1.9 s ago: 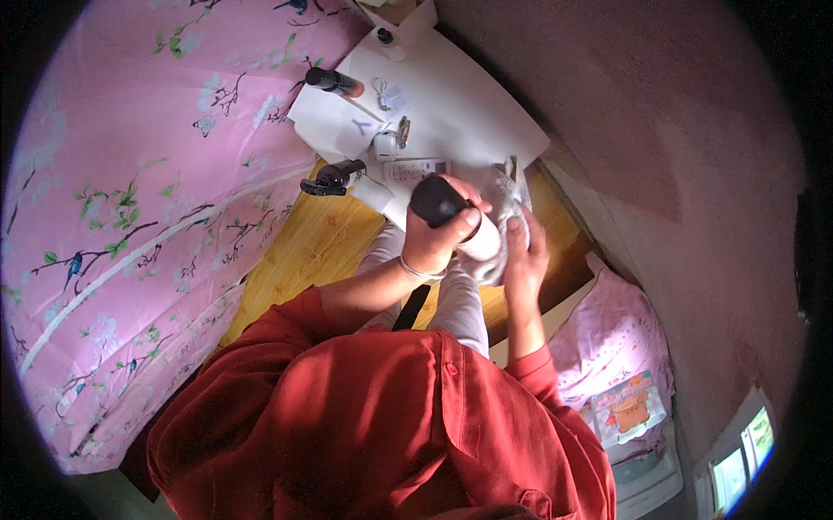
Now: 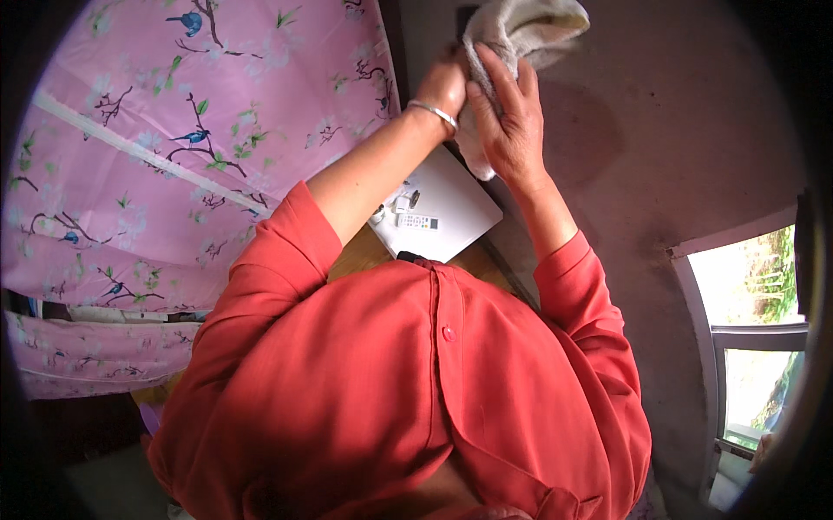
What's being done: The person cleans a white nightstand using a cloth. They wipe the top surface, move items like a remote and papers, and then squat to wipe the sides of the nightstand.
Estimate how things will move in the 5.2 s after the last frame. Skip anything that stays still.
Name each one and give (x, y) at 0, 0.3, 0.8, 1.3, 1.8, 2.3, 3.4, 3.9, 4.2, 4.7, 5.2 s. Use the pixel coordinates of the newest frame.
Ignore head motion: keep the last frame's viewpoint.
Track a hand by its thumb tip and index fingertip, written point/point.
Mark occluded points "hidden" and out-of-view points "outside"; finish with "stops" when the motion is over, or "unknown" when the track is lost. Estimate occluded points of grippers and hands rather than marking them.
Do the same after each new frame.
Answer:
white cleaning cloth: (514, 39) (519, 107) (553, 140) (536, 160) (497, 114) (501, 304) (485, 338) (479, 335) (481, 335) (487, 201) (456, 263)
pink bottle with black cap: (466, 39) (440, 69) (458, 94) (517, 130) (456, 95) (452, 164) (436, 145) stops
black and amber bottle: (384, 155) (384, 155) (384, 155) (384, 155) (384, 155) (384, 155) (384, 155) (384, 155) (373, 157) (454, 193) (480, 189)
left hand: (468, 41)/(489, 52) (448, 53)/(466, 55) (471, 73)/(487, 89) (505, 119)/(516, 121) (456, 93)/(474, 103) (458, 181)/(445, 161) (444, 175)/(419, 163) (391, 160)/(368, 167) (379, 151)/(371, 158) (460, 203)/(459, 193) (479, 179)/(487, 176)
right hand: (475, 96)/(484, 56) (501, 100)/(530, 84) (567, 123)/(566, 112) (540, 125)/(550, 116) (455, 153)/(466, 129) (489, 308)/(494, 304) (478, 353)/(484, 347) (474, 349)/(479, 344) (475, 347)/(480, 344) (475, 236)/(484, 216) (502, 235)/(486, 228)

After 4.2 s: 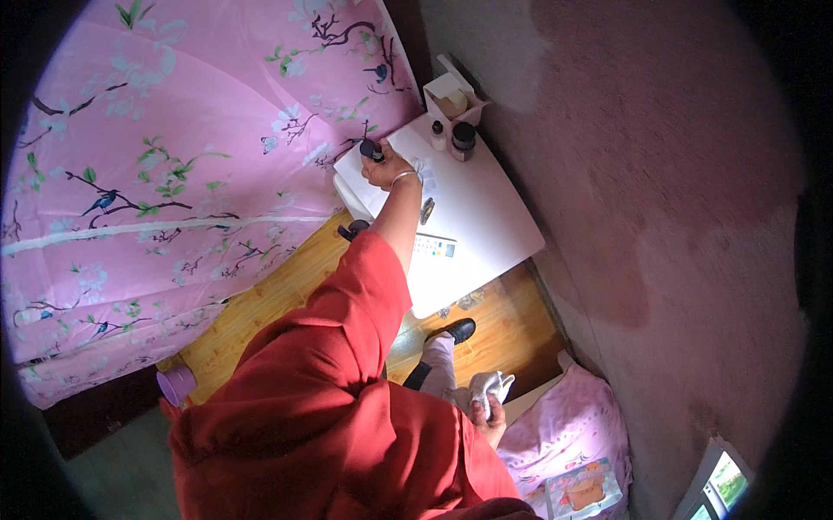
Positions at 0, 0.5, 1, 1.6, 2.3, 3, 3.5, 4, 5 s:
white cleaning cloth: (487, 390) (524, 299) (461, 361) (557, 308) (534, 337) (549, 327) (540, 337) (519, 343) (465, 386)
black and amber bottle: (374, 152) (475, 274) (513, 329) (523, 348) (570, 408) (557, 322) (539, 336) (502, 338) (403, 111)
left hand: (385, 139)/(375, 146) (484, 276)/(486, 255) (517, 286)/(533, 269) (520, 315)/(532, 246) (518, 390)/(549, 210) (541, 355)/(542, 300) (511, 360)/(542, 322) (495, 366)/(520, 334) (418, 133)/(412, 118)
right hand: (476, 405)/(484, 399) (489, 354)/(512, 329) (534, 332)/(515, 312) (556, 344)/(546, 318) (550, 362)/(577, 292) (558, 343)/(588, 311) (584, 311)/(596, 282) (568, 327)/(536, 294) (485, 380)/(488, 368)

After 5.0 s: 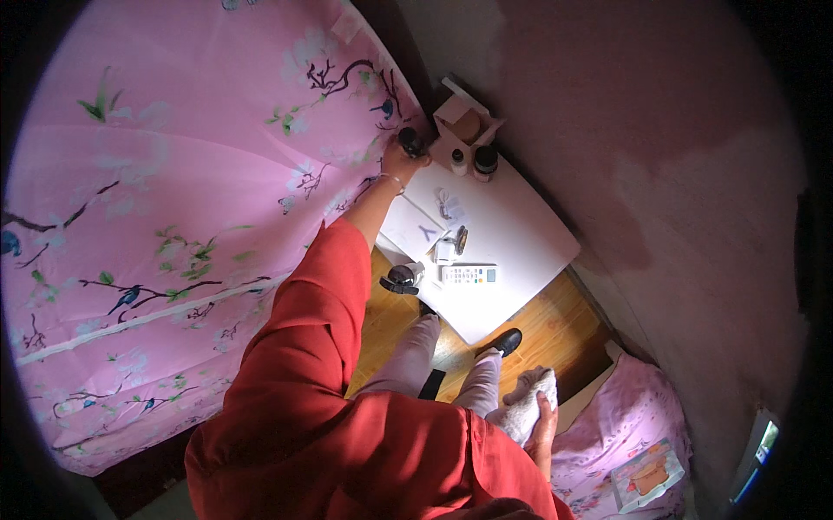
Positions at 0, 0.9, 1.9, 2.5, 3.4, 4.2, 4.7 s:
white cleaning cloth: (525, 403) (510, 399) (512, 402) (553, 395) (566, 407) (487, 397) (483, 402)
black and amber bottle: (411, 144) (440, 135) stops
white phone box: (411, 227) (411, 227) (409, 225) (388, 349) (251, 301) (369, 195) (402, 199)
left hand: (430, 161)/(419, 146) (455, 153)/(447, 129) (385, 229)/(427, 203) (386, 259)/(414, 208) (254, 224)/(291, 203) (394, 203)/(365, 176) (427, 215)/(387, 172)
right hand: (544, 394)/(543, 381) (525, 392)/(528, 382) (525, 392)/(528, 383) (574, 403)/(580, 364) (596, 400)/(599, 368) (508, 395)/(506, 377) (503, 401)/(503, 382)

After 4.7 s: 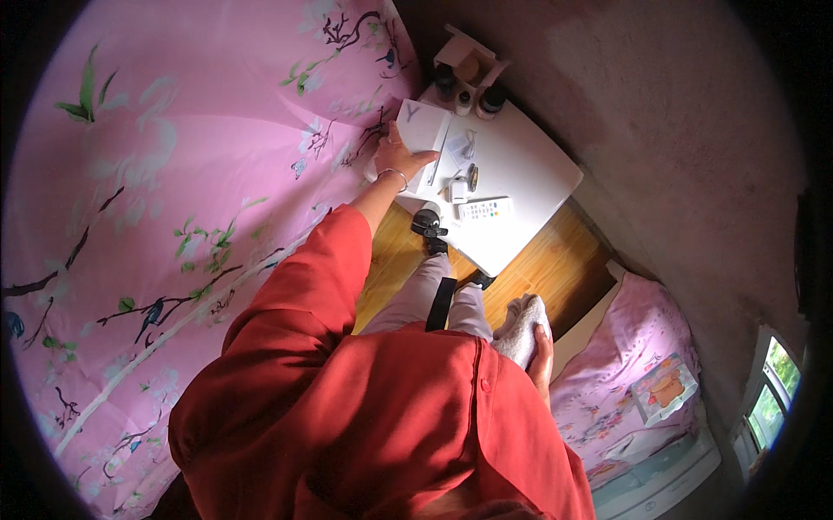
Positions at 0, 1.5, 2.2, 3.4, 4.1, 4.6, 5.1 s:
white cleaning cloth: (521, 330) (522, 337) (527, 329) (644, 339) (523, 439) (578, 470) (687, 337)
white phone box: (419, 146) (424, 144) (383, 133) (579, 384) (609, 355) (591, 407) (576, 429)
left hand: (436, 158)/(388, 121) (427, 149)/(414, 140) (385, 138)/(376, 129) (577, 386)/(599, 361) (555, 381)/(586, 361) (558, 411)/(614, 372) (532, 449)/(594, 411)
right hand: (540, 327)/(535, 309) (541, 333)/(538, 318) (551, 325)/(549, 305) (675, 334)/(683, 290) (541, 449)/(555, 450) (589, 467)/(636, 464) (735, 330)/(722, 283)

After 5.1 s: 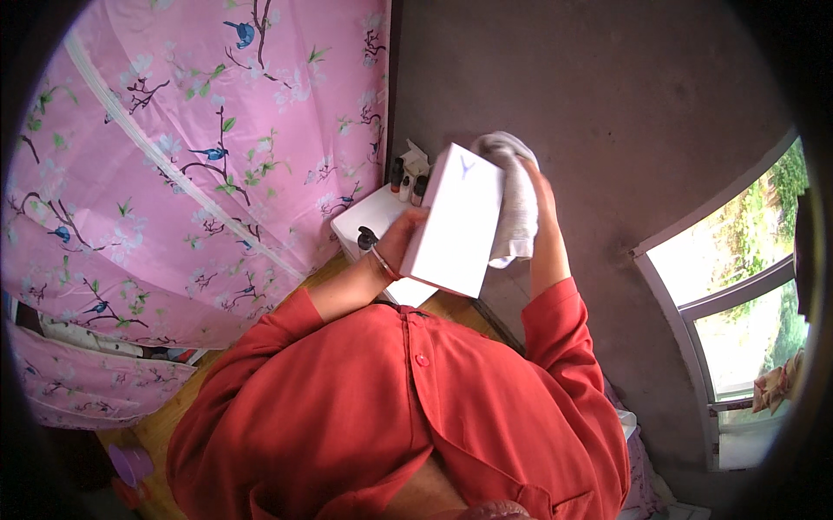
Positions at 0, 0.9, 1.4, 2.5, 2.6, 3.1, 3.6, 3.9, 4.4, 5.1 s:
white cleaning cloth: (513, 195) (513, 200) (496, 227) (471, 261) (450, 229) (435, 250) (466, 346) (452, 258) (474, 290) (445, 376)
white phone box: (456, 221) (464, 170) (461, 172) (407, 307) (399, 311) (386, 324) (369, 327) (368, 328) (375, 326) (331, 316)
left hand: (428, 209)/(463, 211) (431, 156)/(464, 165) (479, 218)/(488, 185) (395, 300)/(403, 307) (394, 310)/(399, 310) (380, 325)/(381, 321) (364, 327)/(364, 325) (364, 329)/(365, 322) (370, 328)/(372, 324) (323, 317)/(321, 317)
right hand: (518, 157)/(508, 156) (527, 174)/(504, 165) (502, 200)/(490, 192) (469, 258)/(474, 251) (448, 238)/(453, 230) (440, 261)/(437, 249) (471, 328)/(474, 329) (448, 269)/(455, 259) (470, 283)/(481, 284) (446, 375)/(456, 372)

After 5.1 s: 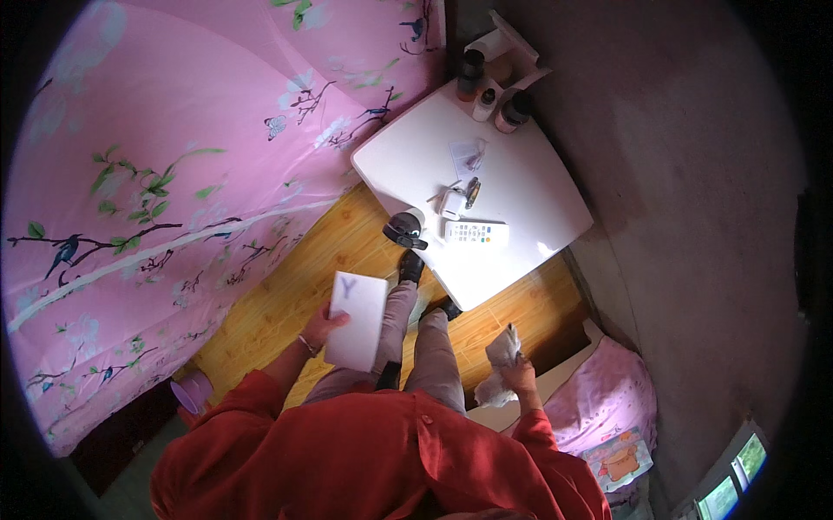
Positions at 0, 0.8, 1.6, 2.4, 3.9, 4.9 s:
white cleaning cloth: (501, 364) (461, 154) (514, 195) (531, 328) (514, 352) (509, 371)
white phone box: (355, 321) (331, 301) (308, 161) (438, 117) (451, 122) (451, 122)
clear water bottle with black lid: (405, 227) (405, 227) (405, 227) (405, 227) (405, 224) (543, 115)
left hand: (346, 317)/(347, 304) (325, 301)/(324, 290) (317, 181)/(297, 155) (423, 114)/(420, 120) (406, 248)/(403, 206) (550, 137)/(528, 105)
right hand: (502, 368)/(514, 359) (466, 191)/(455, 162) (528, 208)/(534, 184) (531, 346)/(542, 330) (512, 367)/(524, 352) (505, 389)/(518, 375)

